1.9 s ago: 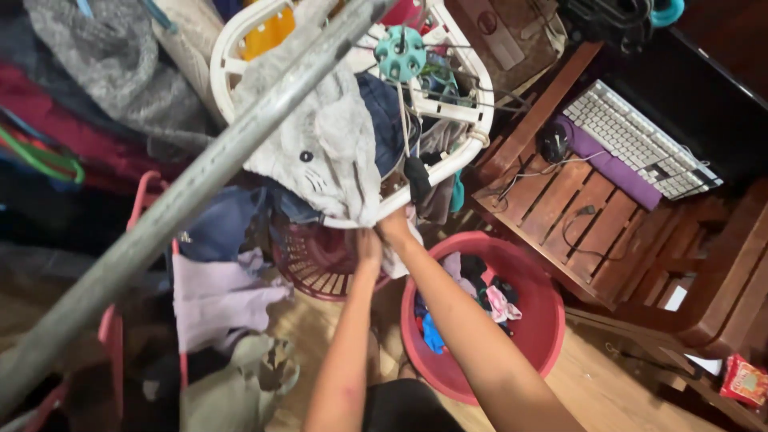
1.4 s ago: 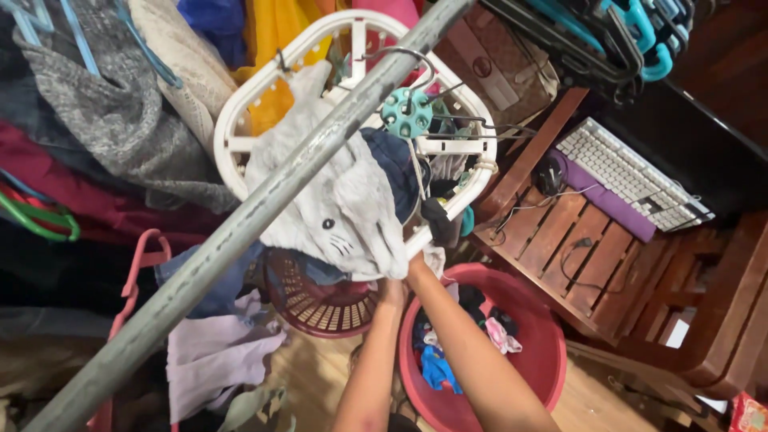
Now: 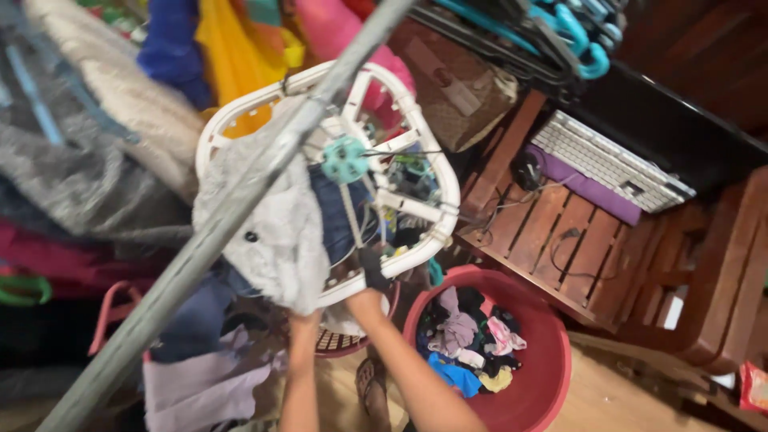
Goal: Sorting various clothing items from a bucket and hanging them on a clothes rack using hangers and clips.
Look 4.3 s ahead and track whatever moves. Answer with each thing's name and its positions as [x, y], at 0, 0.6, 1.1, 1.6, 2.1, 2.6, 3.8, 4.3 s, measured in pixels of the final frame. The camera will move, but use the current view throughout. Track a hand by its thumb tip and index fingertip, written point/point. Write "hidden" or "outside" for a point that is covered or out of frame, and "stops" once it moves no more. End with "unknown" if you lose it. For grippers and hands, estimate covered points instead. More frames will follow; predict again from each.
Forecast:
white plastic clip hanger: [330, 180] [328, 172] [327, 169] [316, 168] [341, 166] [354, 175] [354, 175] hidden
pale pink small garment: [344, 318] [380, 303] [408, 292] [355, 292] [319, 302] stops
left hand: [320, 294]/[312, 279] [308, 282]/[307, 276] [330, 283]/[323, 273] [342, 288]/[338, 279] [448, 323]/[455, 299] [399, 279]/[389, 269] [404, 298]/[361, 279] [412, 342]/[397, 329]
right hand: [348, 273]/[350, 266] [339, 285]/[345, 257] [365, 289]/[390, 277] [435, 222]/[447, 190] [386, 308]/[409, 297] [424, 325]/[416, 311] [391, 339]/[401, 301] [467, 409]/[468, 393]

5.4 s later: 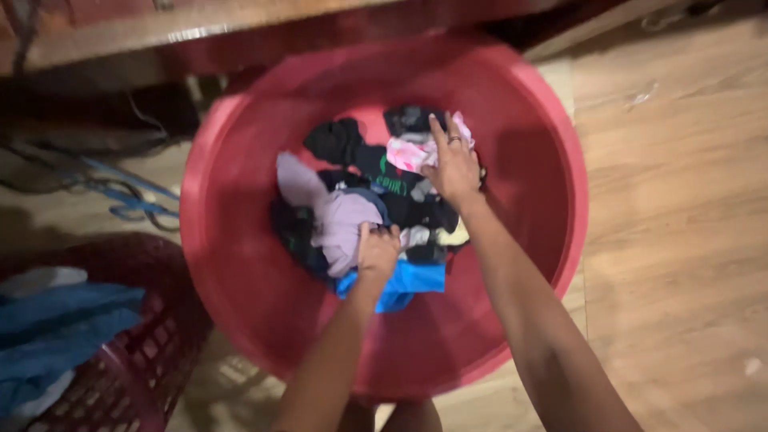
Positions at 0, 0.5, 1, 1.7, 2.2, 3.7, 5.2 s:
navy underwear: [366, 202] [314, 228] [318, 236] [297, 238] [271, 200] [269, 221] [340, 217]
pale yellow underwear: [454, 233] [454, 233] [454, 233] [454, 233] [454, 233] hidden [376, 251]
lilac garment: [336, 222] [289, 202] [316, 180] [316, 180] [316, 180] [432, 247] hidden
pink and white patterned sock: [414, 152] [399, 284] [420, 287] [432, 276] stops
left hand: [394, 240]/[387, 227] [315, 255]/[309, 252] [279, 271]/[265, 268] [263, 268]/[272, 283] [249, 228]/[253, 230] [271, 233]/[265, 227] [349, 244]/[333, 244]
right hand: [427, 157]/[430, 114] [393, 306]/[402, 306] [404, 279]/[410, 274] [373, 271]/[382, 238] [359, 265]/[381, 218] [474, 258]/[484, 246] [368, 264]/[375, 233]

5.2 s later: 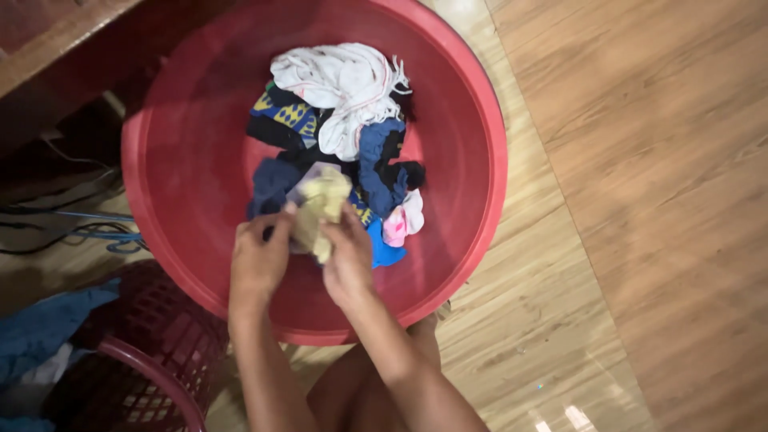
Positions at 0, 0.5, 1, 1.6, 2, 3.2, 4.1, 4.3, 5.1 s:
navy underwear: [274, 190] [285, 174] [277, 213] [241, 193] [272, 169] hidden hidden [264, 221] [170, 309]
pale yellow underwear: [319, 210] [307, 205] [247, 213] [159, 210] [210, 189] [208, 195] [214, 211] [209, 241] [222, 313]
white gloves with red marks: [342, 90] [342, 90] [345, 104] [301, 193] stops
black garment: hidden hidden [396, 121] [369, 131] [363, 197] [372, 217] [340, 85] [373, 107] [373, 107]
left hand: [289, 212]/[282, 219] [285, 215]/[288, 219] [213, 243]/[219, 220] [133, 263]/[137, 218] [196, 220]/[199, 203] [201, 235]/[184, 226] [188, 248]/[188, 231] [172, 281]/[179, 251] [197, 344]/[212, 337]
right hand: [319, 225]/[319, 194] [333, 223]/[351, 191] [349, 158]/[362, 129] [388, 119]/[414, 96] [359, 260]/[368, 252] [388, 295]/[377, 261] [349, 151]/[381, 106] [385, 170]/[402, 122] [221, 296]/[162, 270]

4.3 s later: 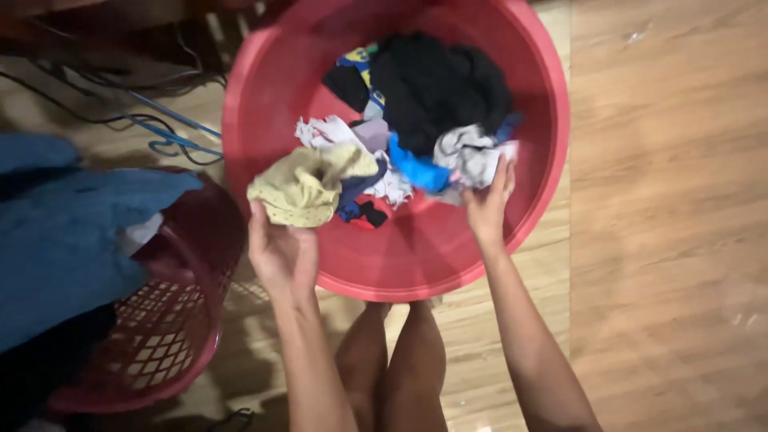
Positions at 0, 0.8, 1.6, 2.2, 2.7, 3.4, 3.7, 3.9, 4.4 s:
navy underwear: [360, 186] [294, 250] hidden hidden hidden hidden hidden hidden hidden
pale yellow underwear: [306, 184] [376, 241] [109, 208] outside outside outside [33, 165] [23, 162] [6, 95]
left hand: [251, 206]/[265, 177] [314, 296]/[321, 293] unknown
right hand: [460, 181]/[503, 147] [361, 262]/[319, 213] outside unknown

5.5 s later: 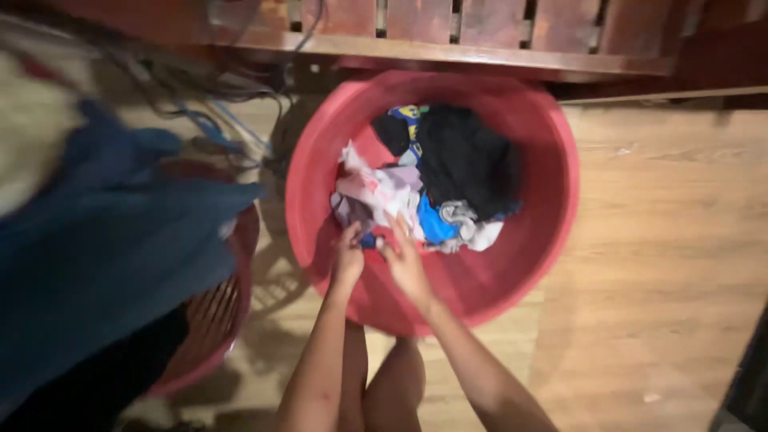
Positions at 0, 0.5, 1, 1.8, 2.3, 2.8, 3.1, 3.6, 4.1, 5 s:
white gloves with red marks: [378, 194] [424, 341] hidden outside outside hidden hidden outside outside outside
left hand: [356, 238]/[358, 224] [454, 402]/[474, 369] unknown

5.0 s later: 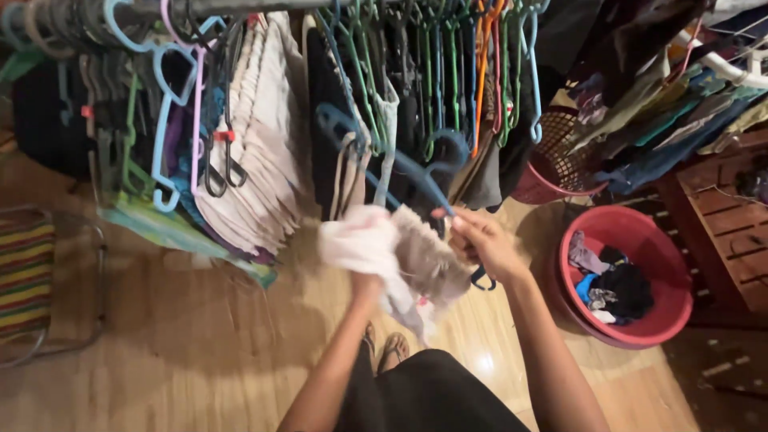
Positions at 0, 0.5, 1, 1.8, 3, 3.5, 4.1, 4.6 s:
white gloves with red marks: [366, 250] [348, 231] [326, 224] [329, 101] [347, 89] [333, 87] [322, 71] [409, 85]
blue hanger with pale gloves: [414, 192] [390, 235] [377, 182] [325, 95] [357, 51] [369, 80] hidden hidden
left hand: [385, 193]/[390, 195] [383, 195]/[379, 198] [331, 197]/[321, 178] [344, 90]/[331, 81] [335, 57]/[333, 64] [330, 36]/[325, 28] [333, 93]/[325, 57] [421, 177]/[429, 160]
right hand: [456, 223]/[437, 217] [427, 252]/[408, 256] [422, 209]/[402, 208] [338, 106]/[335, 98] [392, 87]/[397, 59] [351, 103]/[355, 86] [307, 139]/[316, 124] [377, 201]/[377, 187]

